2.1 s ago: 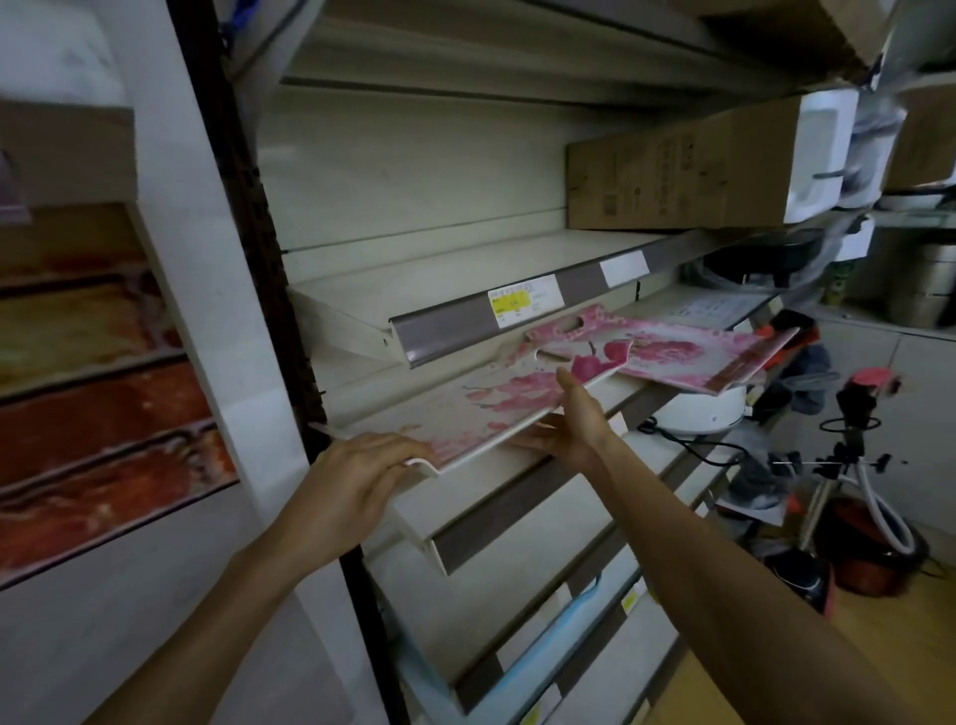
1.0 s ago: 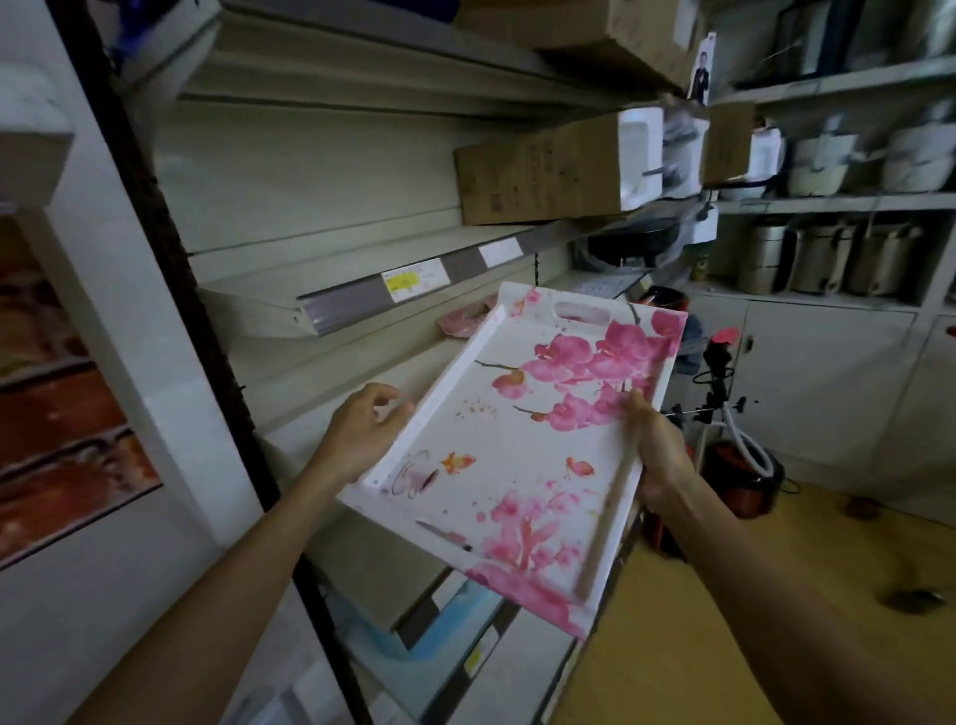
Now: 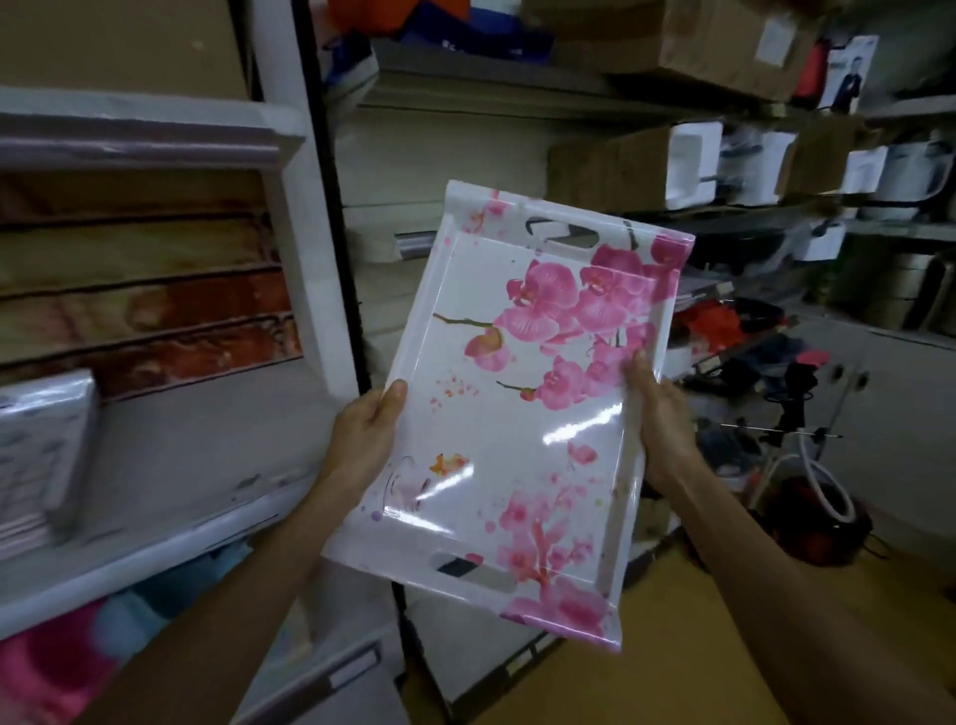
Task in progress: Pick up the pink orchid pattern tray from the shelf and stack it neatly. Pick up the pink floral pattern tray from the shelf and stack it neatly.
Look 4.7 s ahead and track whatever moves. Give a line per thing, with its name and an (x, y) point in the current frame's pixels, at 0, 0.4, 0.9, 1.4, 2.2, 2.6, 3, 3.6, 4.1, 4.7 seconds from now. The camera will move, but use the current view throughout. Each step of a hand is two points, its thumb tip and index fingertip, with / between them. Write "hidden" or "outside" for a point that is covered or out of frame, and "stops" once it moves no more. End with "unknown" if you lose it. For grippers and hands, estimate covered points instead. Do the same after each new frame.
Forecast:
white tray with pink orchid pattern: (515, 407) (316, 443) (19, 500) outside outside outside outside outside stops
left hand: (396, 380)/(409, 405) (163, 449)/(194, 457) outside outside outside outside outside outside (187, 339)/(204, 341) (486, 342)/(497, 342)
right hand: (631, 355)/(608, 376) (424, 363)/(409, 385) (150, 378)/(141, 395) outside (15, 437)/(13, 426) (40, 455)/(43, 450) (41, 458)/(46, 455) (80, 365)/(87, 362) (328, 305)/(323, 302) (628, 286)/(618, 285)

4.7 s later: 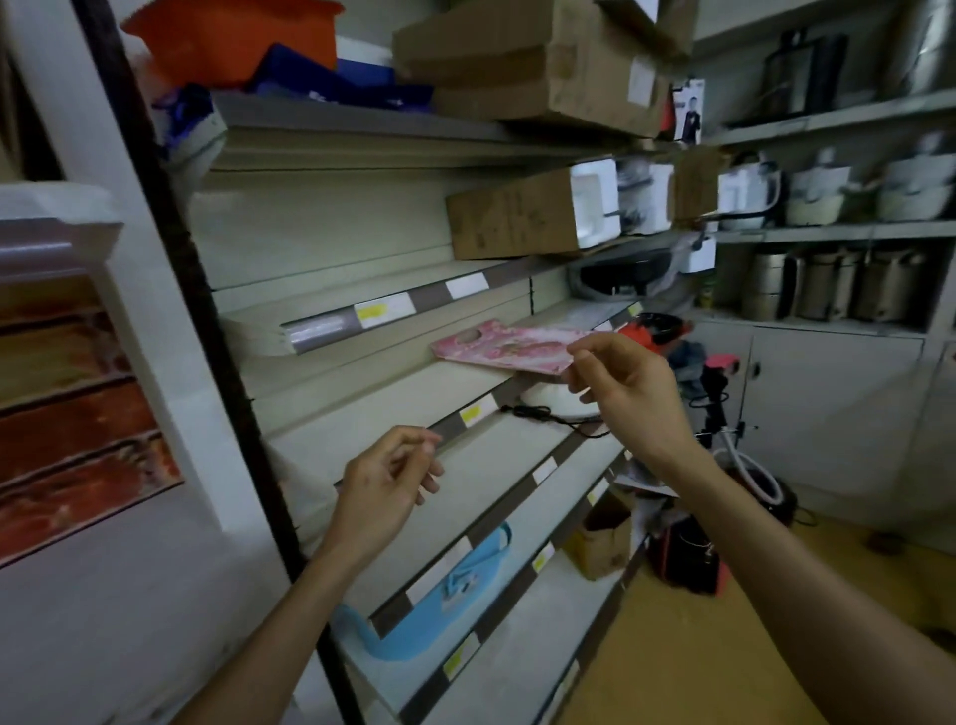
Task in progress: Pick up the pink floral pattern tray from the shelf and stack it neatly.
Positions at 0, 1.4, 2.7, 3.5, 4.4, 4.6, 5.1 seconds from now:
large pink peony floral tray: (515, 348) (531, 334) (488, 393) (432, 500) outside hidden hidden
left hand: (425, 448)/(439, 447) (559, 340)/(566, 338) (513, 389)/(502, 370) (373, 509)/(397, 527) unknown
right hand: (585, 355)/(572, 354) (605, 283)/(599, 286) (539, 347)/(535, 352) (469, 406)/(459, 411) outside outside outside

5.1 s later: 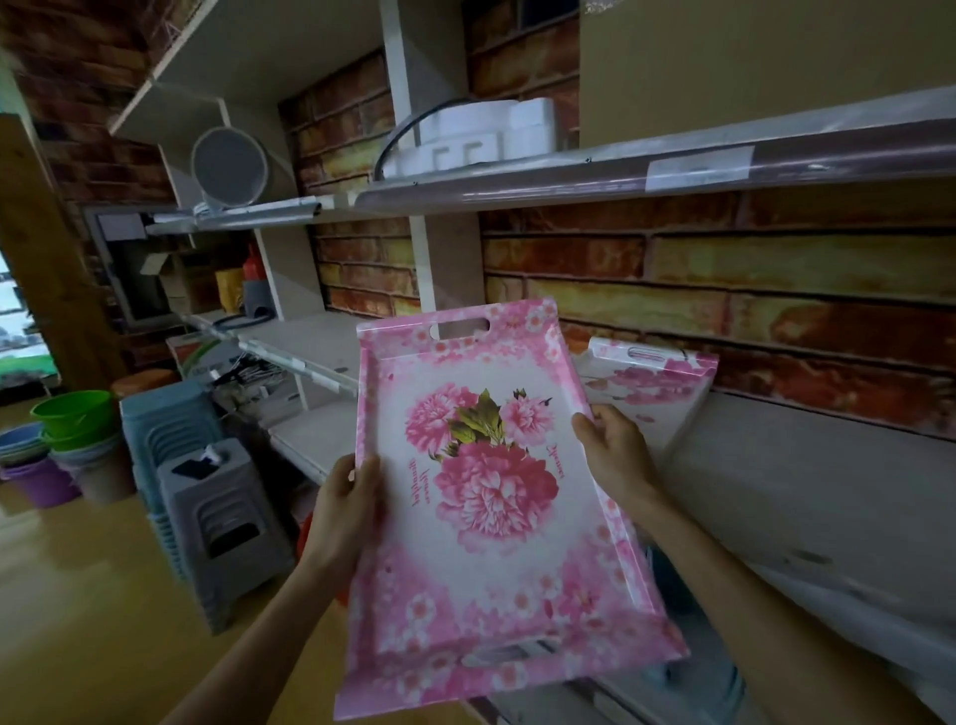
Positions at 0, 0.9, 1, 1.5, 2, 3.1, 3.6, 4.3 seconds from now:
large pink peony floral tray: (485, 490) (555, 356) (565, 353) (603, 384) (604, 399) (544, 401) stops
stack of small pink floral trays: (447, 341) (447, 341) (447, 341) (447, 341) (447, 341) (447, 341) (430, 342) (414, 324)
left hand: (374, 453)/(384, 465) (501, 346)/(503, 328) (513, 341)/(516, 325) (551, 363)/(562, 354) (550, 381)/(563, 373) (466, 371)/(476, 366) (434, 400)/(441, 392) (431, 375)/(439, 368)
right hand: (576, 416)/(578, 435) (643, 333)/(642, 345) (655, 334)/(654, 346) (686, 366)/(697, 372) (686, 389)/(681, 397) (572, 312)/(567, 309) (500, 312)/(493, 306) (493, 337)/(483, 342)

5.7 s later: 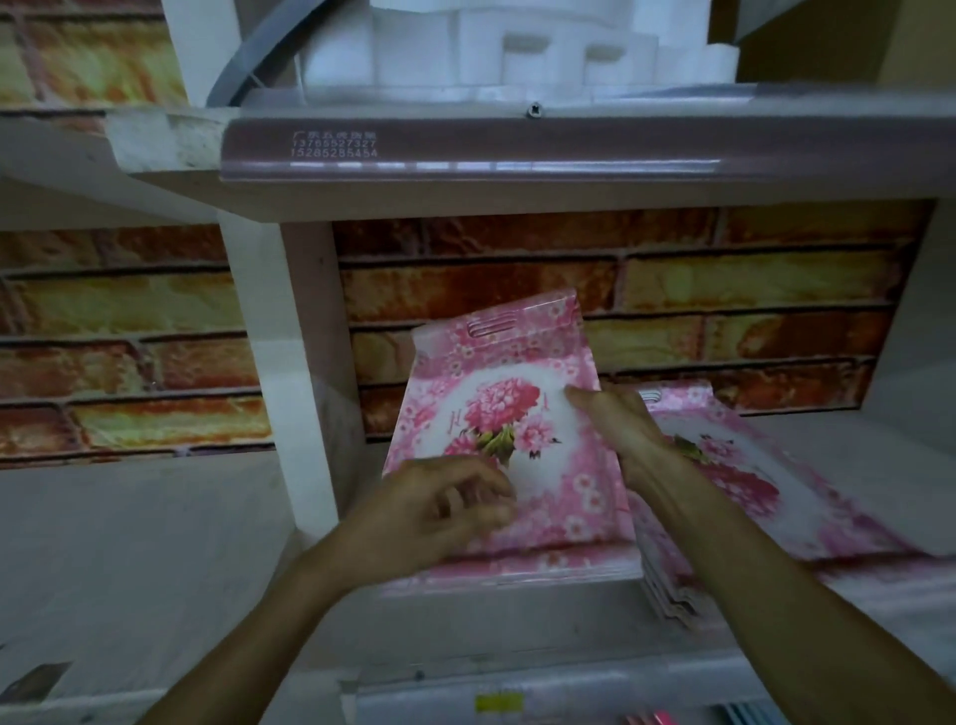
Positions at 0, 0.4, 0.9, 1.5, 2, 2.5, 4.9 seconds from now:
large pink peony floral tray: (747, 490) (747, 490) (747, 490) (747, 490) (747, 490) (747, 490) (793, 607)
stack of small pink floral trays: (500, 441) (580, 448) (683, 422) (689, 443) (690, 469) (701, 477) (689, 478)
left hand: (514, 511)/(516, 496) (485, 422)/(482, 429) (614, 402)/(613, 411) (645, 432)/(650, 455) (634, 451)/(627, 481) (636, 457)/(642, 483) (645, 455)/(621, 444)
right hand: (566, 388)/(561, 391) (666, 394)/(657, 403) (789, 369)/(771, 359) (762, 402)/(763, 415) (758, 420)/(773, 437) (760, 431)/(792, 448) unknown

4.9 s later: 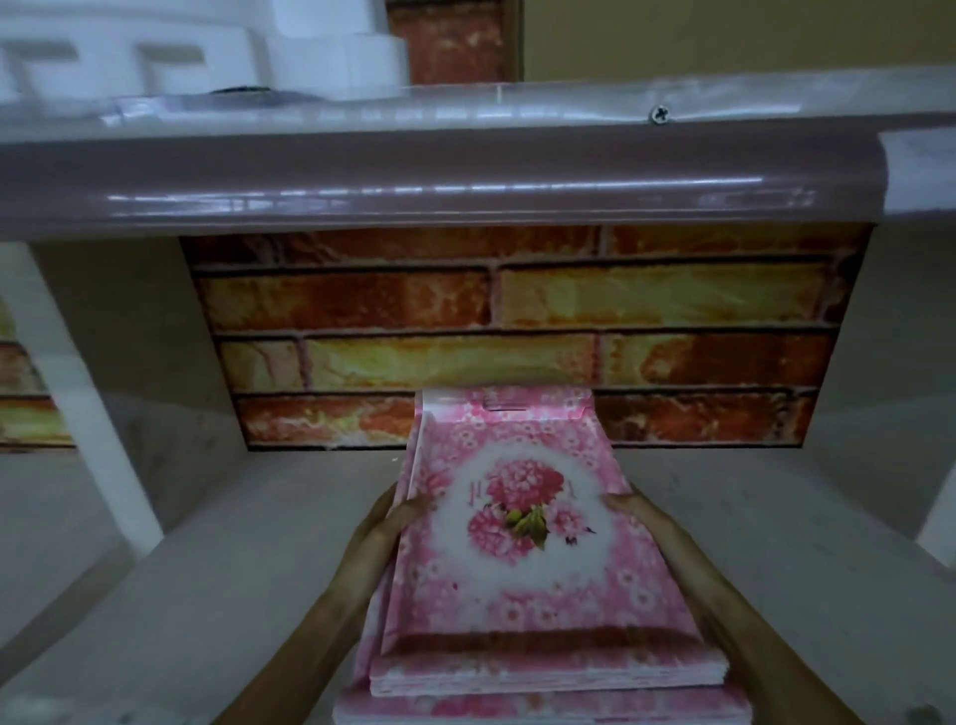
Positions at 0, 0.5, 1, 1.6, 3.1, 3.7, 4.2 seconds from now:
large pink peony floral tray: (538, 703) outside outside hidden outside outside outside
stack of small pink floral trays: (523, 523) (424, 586) outside outside outside outside outside
left hand: (430, 501)/(433, 482) (269, 614)/(254, 558) outside unknown

